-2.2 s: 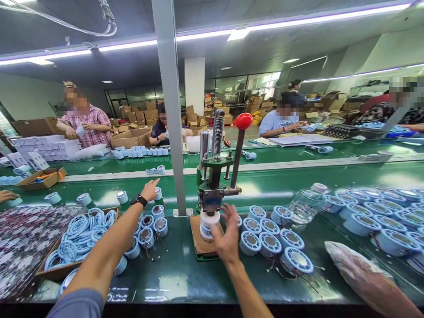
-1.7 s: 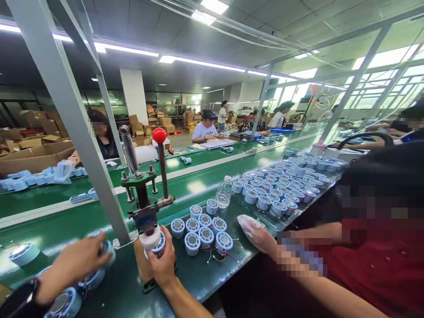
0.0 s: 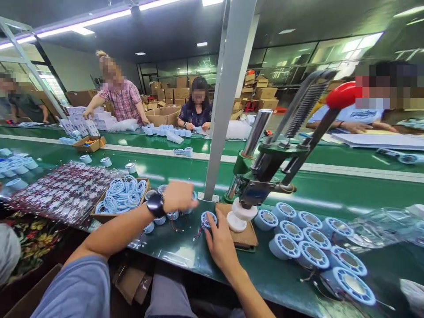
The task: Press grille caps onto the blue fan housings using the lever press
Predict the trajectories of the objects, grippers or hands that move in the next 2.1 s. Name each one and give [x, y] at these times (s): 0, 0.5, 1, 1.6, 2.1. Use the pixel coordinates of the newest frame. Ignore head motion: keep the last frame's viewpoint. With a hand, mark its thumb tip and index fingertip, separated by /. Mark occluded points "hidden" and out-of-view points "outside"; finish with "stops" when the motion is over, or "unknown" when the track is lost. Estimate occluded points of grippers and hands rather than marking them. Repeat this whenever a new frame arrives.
blue fan housing: [209, 221] [214, 250] [215, 252] [236, 267] [217, 258]
blue fan housing: [189, 202] [194, 226] [191, 221] stops
blue grille cap: hidden hidden [125, 189] [200, 246] [218, 253]
left hand: [195, 199]/[188, 191] [191, 213]/[183, 208] [131, 198]/[136, 199] [193, 248]/[207, 240] [214, 264]/[226, 238]
right hand: [210, 231]/[207, 217] [210, 257]/[207, 250] [213, 260]/[211, 251] [233, 270]/[230, 258] [220, 265]/[220, 241]

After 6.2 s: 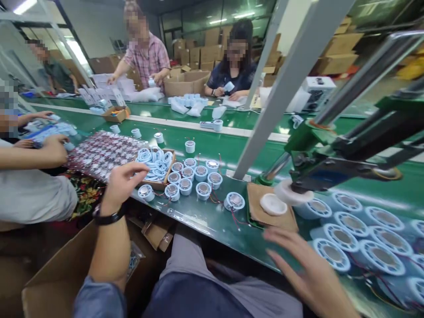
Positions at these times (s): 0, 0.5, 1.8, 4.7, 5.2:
blue fan housing: [234, 202] [232, 204] [240, 231] [269, 200] [275, 203]
blue grille cap: hidden [153, 160] [226, 218] hidden hidden
left hand: [147, 166]/[146, 164] [156, 167]/[160, 169] [228, 225]/[227, 199] [135, 172]/[129, 168] [153, 193]/[139, 184]
right hand: [255, 229]/[253, 215] [232, 216]/[230, 210] [237, 235]/[244, 218] unknown

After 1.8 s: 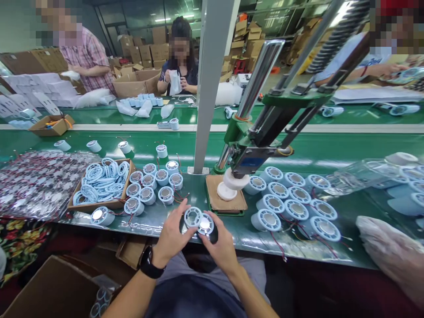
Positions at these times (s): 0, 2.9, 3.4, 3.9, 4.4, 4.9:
blue fan housing: [206, 226] [227, 188] [231, 190] [230, 208] [256, 208] [258, 208]
blue fan housing: [102, 216] [102, 216] [96, 224] [192, 203] [197, 200] [195, 203]
blue grille cap: [193, 217] hidden hidden [231, 205] [257, 206] [259, 206]
left hand: [194, 225]/[189, 200] [84, 197]/[76, 194] [108, 217]/[90, 211] [194, 209]/[196, 194] [194, 212]/[201, 192] [118, 166]/[115, 170]

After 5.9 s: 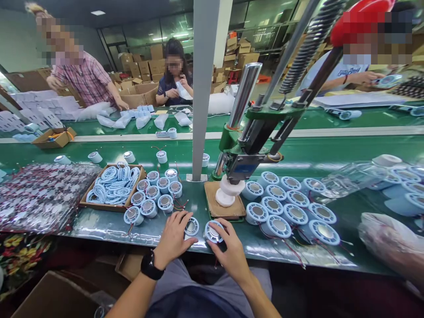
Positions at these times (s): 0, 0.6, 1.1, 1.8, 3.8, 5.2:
blue fan housing: [214, 232] [208, 231] [205, 228] [203, 228] [223, 198] hidden
blue grille cap: [191, 227] [201, 223] [205, 225] [204, 226] hidden hidden
blue grille cap: hidden hidden hidden hidden [127, 176] [190, 228]
left hand: [192, 236]/[193, 214] [199, 231]/[197, 204] [201, 233]/[206, 205] [200, 237]/[202, 207] [136, 174]/[135, 168] [183, 236]/[195, 222]
right hand: [211, 237]/[208, 224] [207, 234]/[210, 214] [207, 234]/[210, 211] [205, 235]/[205, 213] unknown

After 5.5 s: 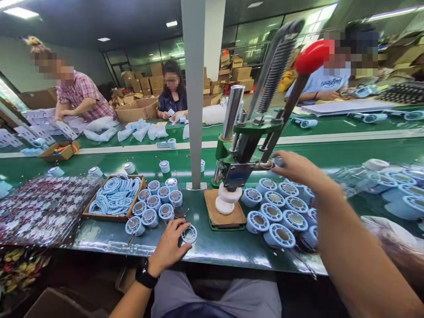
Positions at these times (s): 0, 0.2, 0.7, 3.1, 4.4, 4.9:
blue fan housing: hidden [259, 239] [208, 236] hidden hidden hidden

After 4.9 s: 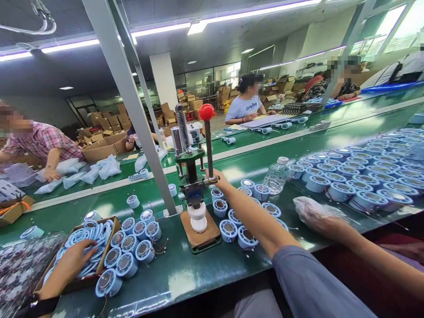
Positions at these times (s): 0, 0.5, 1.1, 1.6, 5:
blue fan housing: hidden hidden [202, 274] [191, 269] [207, 194]
blue grille cap: [91, 251] [155, 272] [177, 270] [174, 264] hidden
left hand: [96, 248]/[97, 247] [145, 262]/[148, 253] [180, 286]/[179, 254] [179, 273]/[169, 243] [104, 235]/[105, 234]

